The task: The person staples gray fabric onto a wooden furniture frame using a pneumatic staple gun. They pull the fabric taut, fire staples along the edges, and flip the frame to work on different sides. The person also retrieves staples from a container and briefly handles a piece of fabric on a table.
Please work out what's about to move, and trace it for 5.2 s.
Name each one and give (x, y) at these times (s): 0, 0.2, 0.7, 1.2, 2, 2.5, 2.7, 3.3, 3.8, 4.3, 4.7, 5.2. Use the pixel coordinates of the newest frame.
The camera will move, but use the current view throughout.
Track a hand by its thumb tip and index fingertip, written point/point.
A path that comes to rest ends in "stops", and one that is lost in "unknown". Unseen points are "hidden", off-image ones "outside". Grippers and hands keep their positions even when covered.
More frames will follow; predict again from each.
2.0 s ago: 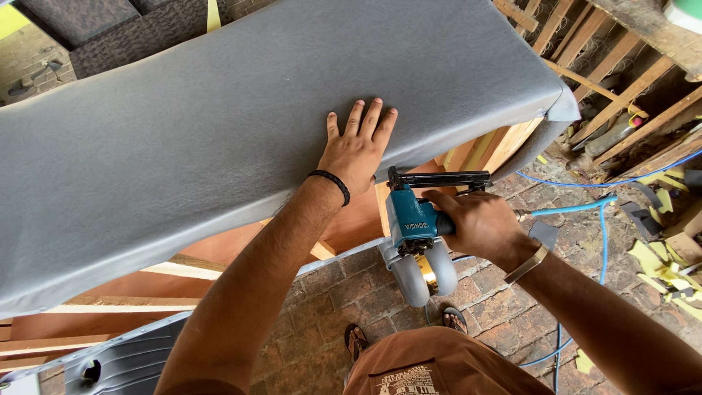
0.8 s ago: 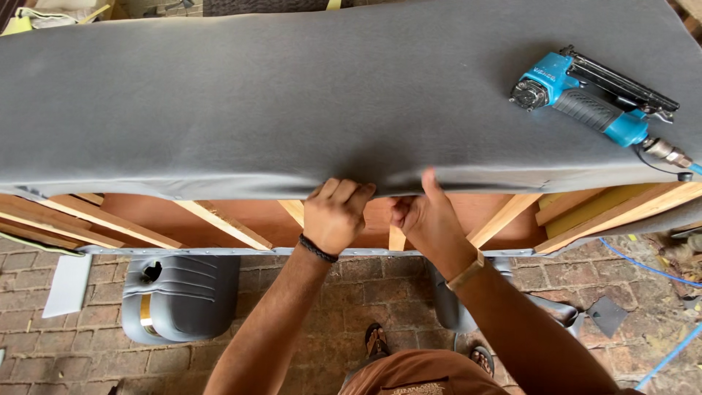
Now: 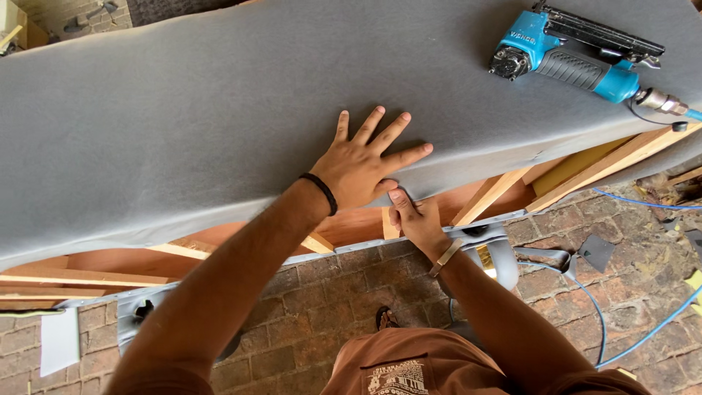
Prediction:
blue pneumatic staple gun: (565, 55) (565, 55) (557, 48) (472, 230) (429, 233) (425, 137) (383, 93) (377, 99) (377, 99) (371, 99) (348, 226) (299, 257)
gray upholstery fabric: (318, 110) (314, 105) (314, 105) (314, 105) (314, 105) (314, 105) (314, 105) (314, 105) (194, 141) (52, 187) stops
left hand: (397, 190)/(427, 147) (396, 192)/(429, 139) (396, 189)/(425, 136) (381, 181)/(426, 134) (362, 165)/(422, 134) (297, 158)/(280, 123) (299, 161)/(284, 122) (230, 169)/(228, 127) (253, 220)/(284, 211) (247, 209)/(278, 210) (248, 212)/(281, 210) (234, 200)/(281, 183)
right hand: (392, 191)/(389, 207) (421, 202)/(416, 199) (547, 84)/(583, 7) (471, 242)/(476, 209) (432, 234)/(434, 212) (445, 162)/(449, 130) (370, 140)/(387, 82) (270, 219)/(268, 230) (271, 228)/(271, 240) (364, 130)/(381, 76) (368, 247)/(361, 209) (307, 266)/(307, 244)

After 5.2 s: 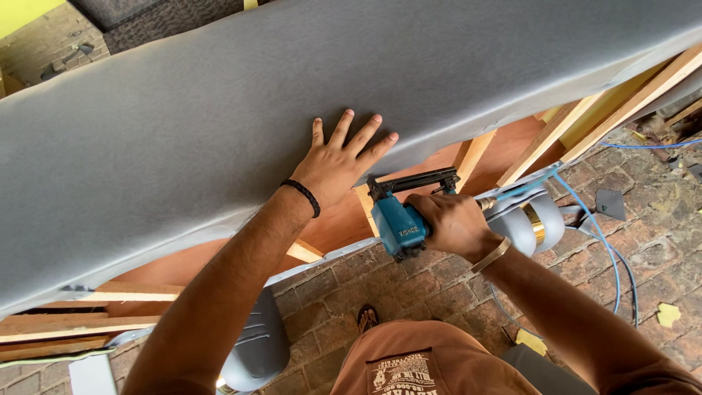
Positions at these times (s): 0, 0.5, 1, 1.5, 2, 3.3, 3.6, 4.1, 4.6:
blue pneumatic staple gun: (404, 215) (428, 219) (482, 177) (443, 210) (431, 203) (563, 158) (608, 132) (602, 131) (613, 197)
left hand: (341, 167)/(395, 136) (400, 120)/(401, 85) (467, 99)/(474, 68) (452, 81)/(466, 77) (450, 81)/(468, 76) (523, 53)/(523, 23) (534, 44)/(532, 10) (539, 38)/(537, 5) (542, 38)/(535, 7)
right hand: (412, 223)/(411, 200) (445, 234)/(438, 196) (500, 197)/(501, 163) (433, 215)/(428, 213) (424, 208)/(408, 209) (555, 163)/(539, 164) (622, 170)/(633, 125) (623, 156)/(625, 119) (602, 219)/(605, 215)

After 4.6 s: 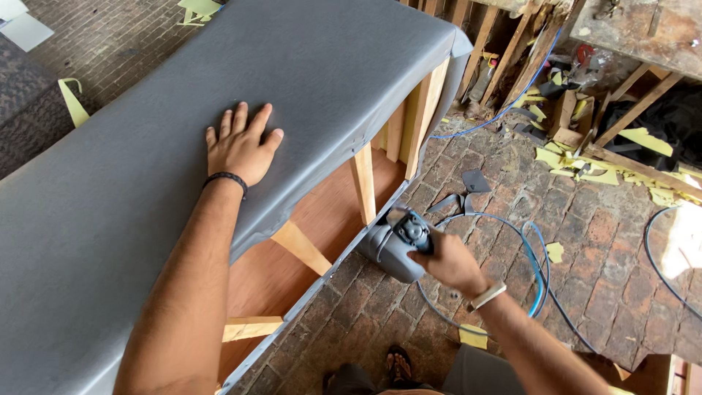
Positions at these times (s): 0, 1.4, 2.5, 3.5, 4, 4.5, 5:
blue pneumatic staple gun: (412, 230) (444, 101) (514, 124) (489, 76) (494, 83) (500, 126) (469, 148)
gray upholstery fabric: (175, 176) (175, 176) (352, 24) (348, 13) (340, 38) (297, 82) (298, 91)
left hand: (277, 131)/(264, 105) (419, 51)/(422, 27) (459, 59)/(456, 54) (457, 37)/(448, 41) (426, 31)/(437, 32) (450, 123)/(434, 133) (430, 130)/(420, 142)
right hand: (412, 255)/(416, 246) (463, 108)/(454, 84) (511, 141)/(506, 134) (485, 79)/(468, 76) (491, 87)/(475, 85) (497, 129)/(489, 131) (463, 148)/(458, 150)

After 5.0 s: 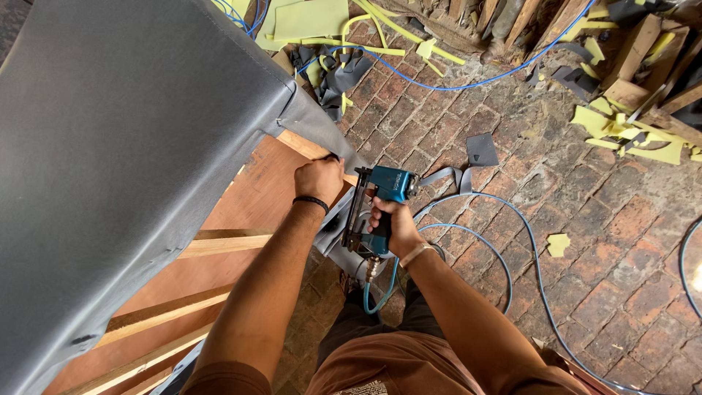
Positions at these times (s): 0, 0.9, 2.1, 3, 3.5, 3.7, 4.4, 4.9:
blue pneumatic staple gun: (382, 197) (368, 189) (371, 180) (358, 166) (346, 179) (331, 191) (256, 221) (234, 246)
gray upholstery fabric: (110, 165) (96, 160) (88, 153) (54, 217) stops
left hand: (342, 160)/(332, 173) (333, 145)/(322, 164) (323, 140)/(311, 155) (296, 140)/(288, 154) (188, 137)/(156, 96) (196, 140)/(172, 101) (191, 139)/(170, 103) (121, 134)/(127, 116)
right hand: (372, 198)/(368, 198) (361, 195)/(354, 190) (359, 190)/(348, 180) (344, 182)/(337, 172) (336, 207)/(335, 205) (318, 225)/(331, 226) (283, 206)/(250, 208) (258, 228)/(228, 236)

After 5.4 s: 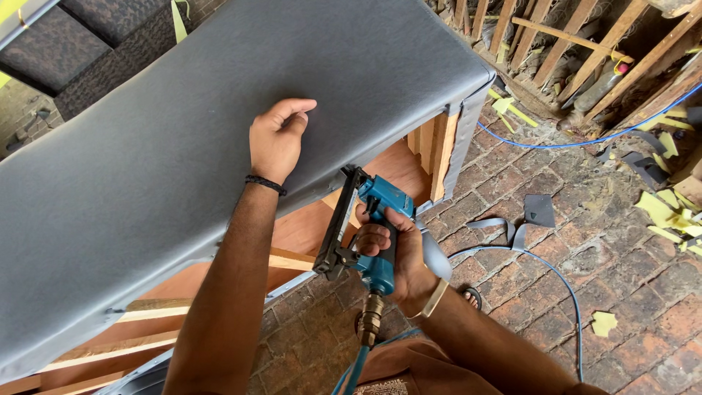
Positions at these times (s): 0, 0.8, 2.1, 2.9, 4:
blue pneumatic staple gun: (371, 219) (424, 218) outside outside outside
left hand: (306, 114)/(314, 103) (313, 125)/(317, 117) outside (673, 65)/(661, 67) outside
right hand: (388, 206)/(365, 213) (436, 221)/(408, 211) outside outside outside

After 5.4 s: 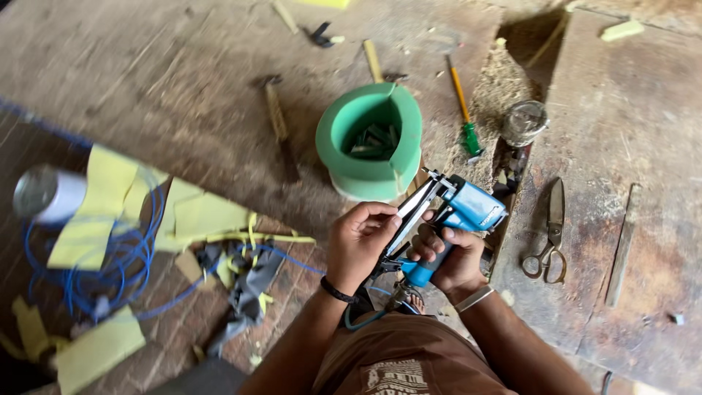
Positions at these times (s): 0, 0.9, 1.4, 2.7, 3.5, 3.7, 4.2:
blue pneumatic staple gun: (452, 217) outside outside outside outside outside outside
left hand: (398, 219)/(394, 212) outside outside outside outside outside outside
right hand: (449, 232)/(427, 217) outside outside outside outside outside outside

